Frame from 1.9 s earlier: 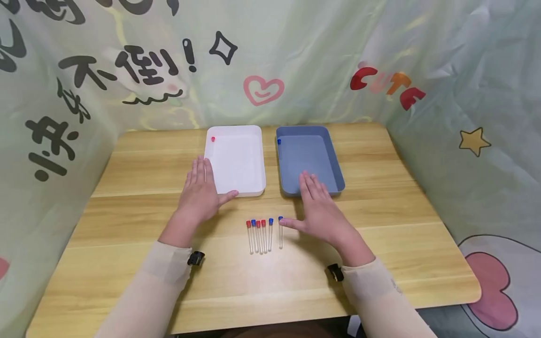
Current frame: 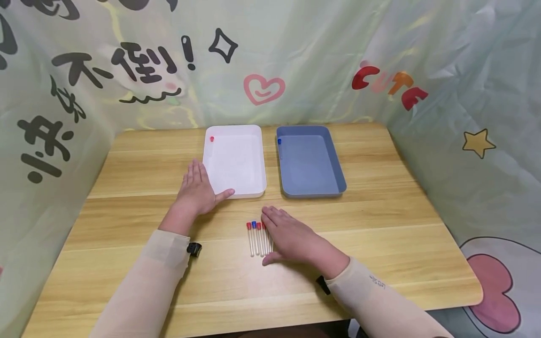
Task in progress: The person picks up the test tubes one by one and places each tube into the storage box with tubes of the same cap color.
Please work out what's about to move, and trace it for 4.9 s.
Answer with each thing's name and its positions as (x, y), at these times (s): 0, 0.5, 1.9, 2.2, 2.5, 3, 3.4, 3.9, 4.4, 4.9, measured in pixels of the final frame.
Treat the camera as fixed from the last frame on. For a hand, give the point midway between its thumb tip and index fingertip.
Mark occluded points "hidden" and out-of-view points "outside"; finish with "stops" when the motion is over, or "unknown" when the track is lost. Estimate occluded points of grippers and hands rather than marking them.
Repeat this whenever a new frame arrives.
red-capped test tube: (265, 238) (265, 238) (266, 232) (265, 229) (262, 227) (260, 221) (259, 215) (257, 208) (253, 201) (247, 194)
right hand: (266, 239) (266, 239) (265, 233) (265, 229) (264, 228) (261, 222) (260, 216) (258, 209) (253, 201) (248, 194)

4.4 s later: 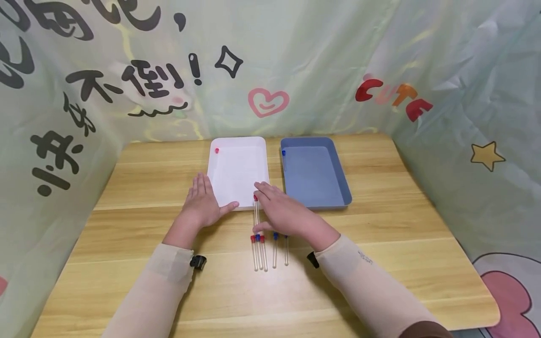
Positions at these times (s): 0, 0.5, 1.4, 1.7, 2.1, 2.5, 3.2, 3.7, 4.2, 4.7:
red-capped test tube: (257, 212) (251, 205) (247, 195) (246, 192) (245, 189) (243, 189) stops

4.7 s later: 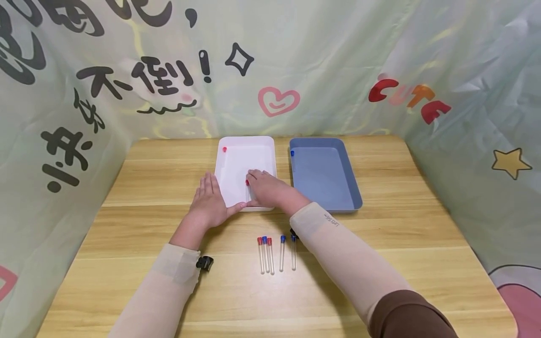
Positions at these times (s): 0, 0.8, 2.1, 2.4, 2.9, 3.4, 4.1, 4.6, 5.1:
right hand: (249, 190) (253, 188) (260, 202) (260, 211) (262, 225) (266, 234) (270, 248) (273, 257) (272, 256)

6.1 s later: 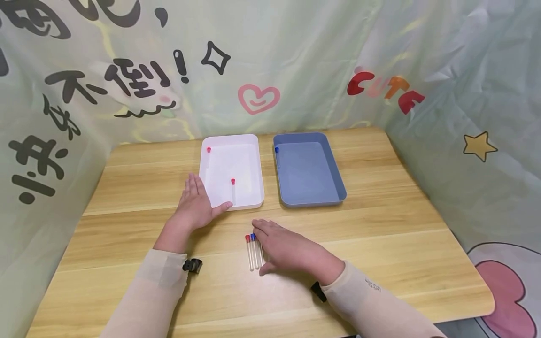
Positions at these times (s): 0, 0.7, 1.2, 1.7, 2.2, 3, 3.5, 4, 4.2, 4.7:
red-capped test tube: (260, 248) (261, 243) (259, 231) (255, 220) (250, 212) (244, 202) (243, 193) (241, 190) stops

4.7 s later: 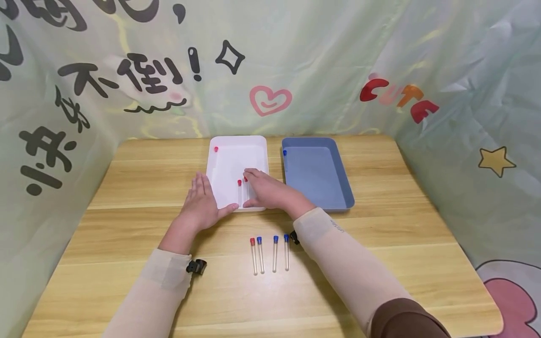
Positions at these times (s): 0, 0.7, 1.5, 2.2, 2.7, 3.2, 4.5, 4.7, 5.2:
right hand: (247, 189) (247, 192) (246, 192) (246, 191) (246, 191) (246, 190) (250, 198) (250, 207) unknown

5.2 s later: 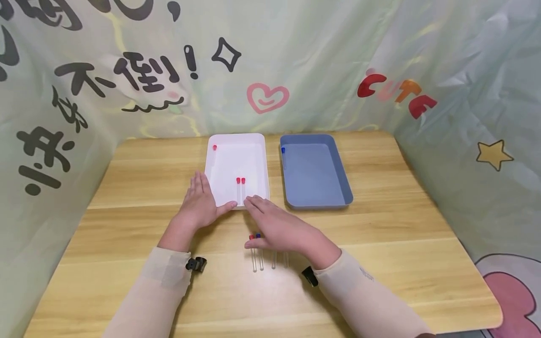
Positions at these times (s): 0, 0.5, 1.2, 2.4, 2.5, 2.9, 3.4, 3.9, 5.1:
red-capped test tube: (254, 253) (254, 253) (254, 253) (252, 252) (252, 252) (253, 249) (254, 241) (255, 236) (254, 214)

